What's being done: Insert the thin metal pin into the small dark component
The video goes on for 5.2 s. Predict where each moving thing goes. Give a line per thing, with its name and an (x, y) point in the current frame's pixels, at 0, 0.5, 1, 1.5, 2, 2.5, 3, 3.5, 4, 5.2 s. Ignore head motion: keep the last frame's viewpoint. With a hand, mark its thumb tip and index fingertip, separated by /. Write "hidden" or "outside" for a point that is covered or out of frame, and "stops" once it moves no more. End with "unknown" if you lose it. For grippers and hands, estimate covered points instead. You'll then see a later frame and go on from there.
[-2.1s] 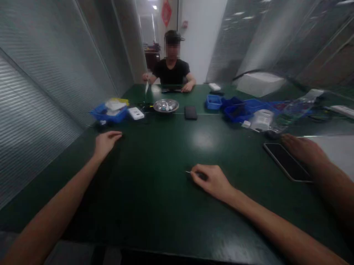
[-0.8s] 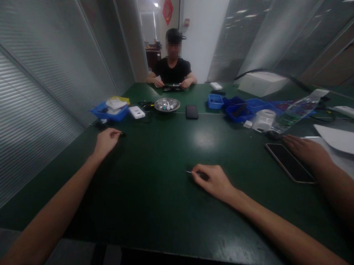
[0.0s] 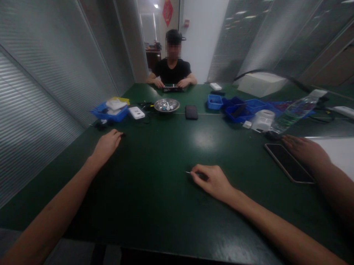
small dark round component: (123, 135) (123, 135) (125, 137) (176, 170) (177, 170) (177, 170) (138, 143) (122, 138) stops
left hand: (121, 138)/(124, 135) (121, 135)/(120, 134) (126, 136)/(126, 136) (179, 174)/(183, 169) (178, 175)/(184, 166) (180, 175)/(183, 170) (136, 146)/(140, 143) (115, 141)/(114, 138) (116, 136)/(114, 134) (122, 138)/(120, 136)

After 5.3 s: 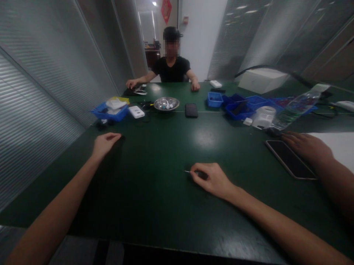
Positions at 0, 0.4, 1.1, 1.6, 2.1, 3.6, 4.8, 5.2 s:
small dark round component: (122, 138) (123, 138) (180, 166) (181, 168) (177, 173) (133, 140) stops
left hand: (121, 137)/(120, 136) (123, 136)/(121, 136) (182, 171)/(187, 167) (182, 173)/(188, 161) (175, 176)/(184, 164) (129, 139)/(129, 136) (131, 142)/(134, 141) (133, 146)/(136, 143)

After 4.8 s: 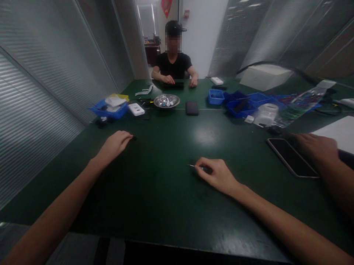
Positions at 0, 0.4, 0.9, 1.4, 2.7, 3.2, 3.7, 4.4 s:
small dark round component: (133, 138) (135, 140) (183, 165) (183, 165) (122, 137) stops
left hand: (131, 140)/(134, 139) (134, 144)/(136, 141) (186, 170)/(188, 167) (185, 170)/(188, 167) (121, 141)/(120, 135) (118, 139)/(115, 137) (116, 137)/(114, 136) (122, 137)/(121, 134)

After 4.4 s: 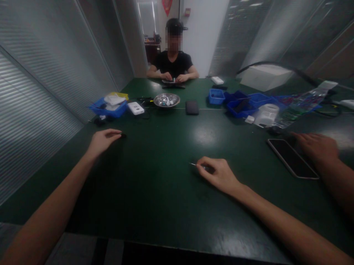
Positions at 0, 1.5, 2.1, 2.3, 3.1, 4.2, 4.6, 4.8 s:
small dark round component: (123, 136) (158, 146) (183, 169) (184, 169) (180, 176) (131, 139) stops
left hand: (121, 136)/(121, 133) (158, 149)/(159, 146) (186, 174)/(188, 171) (186, 174)/(188, 171) (175, 176)/(184, 175) (126, 144)/(123, 143) (126, 143)/(124, 141) (125, 142)/(124, 139)
right hand: (199, 167)/(198, 169) (197, 168)/(196, 170) (199, 174)/(198, 176) (200, 173)/(199, 176) (199, 167)/(198, 170) stops

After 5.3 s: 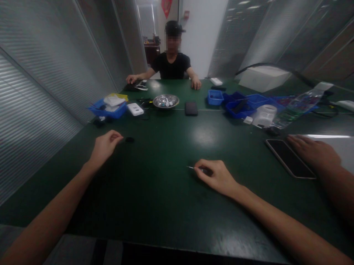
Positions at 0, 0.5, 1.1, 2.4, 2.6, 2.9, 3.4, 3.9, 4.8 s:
small dark round component: (129, 139) (129, 139) (129, 139) (131, 139) (136, 140) (177, 164) (181, 168) stops
left hand: (122, 138)/(121, 138) (122, 137)/(124, 134) (122, 138)/(123, 134) (132, 139)/(131, 138) (138, 142)/(137, 141) (178, 167)/(179, 164) (183, 172)/(185, 169) (184, 175)/(186, 171) (184, 176)/(186, 172)

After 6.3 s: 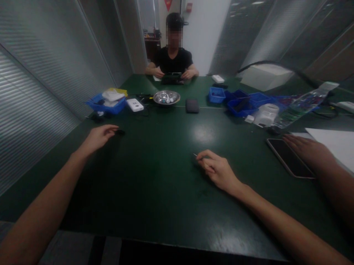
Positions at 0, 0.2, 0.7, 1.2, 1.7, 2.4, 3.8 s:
left hand: (116, 134)/(118, 128) (109, 134)/(110, 133) (111, 129)/(112, 128) (110, 128)/(110, 125) (115, 129)/(114, 126) (117, 130)/(117, 127) (122, 133)/(121, 130)

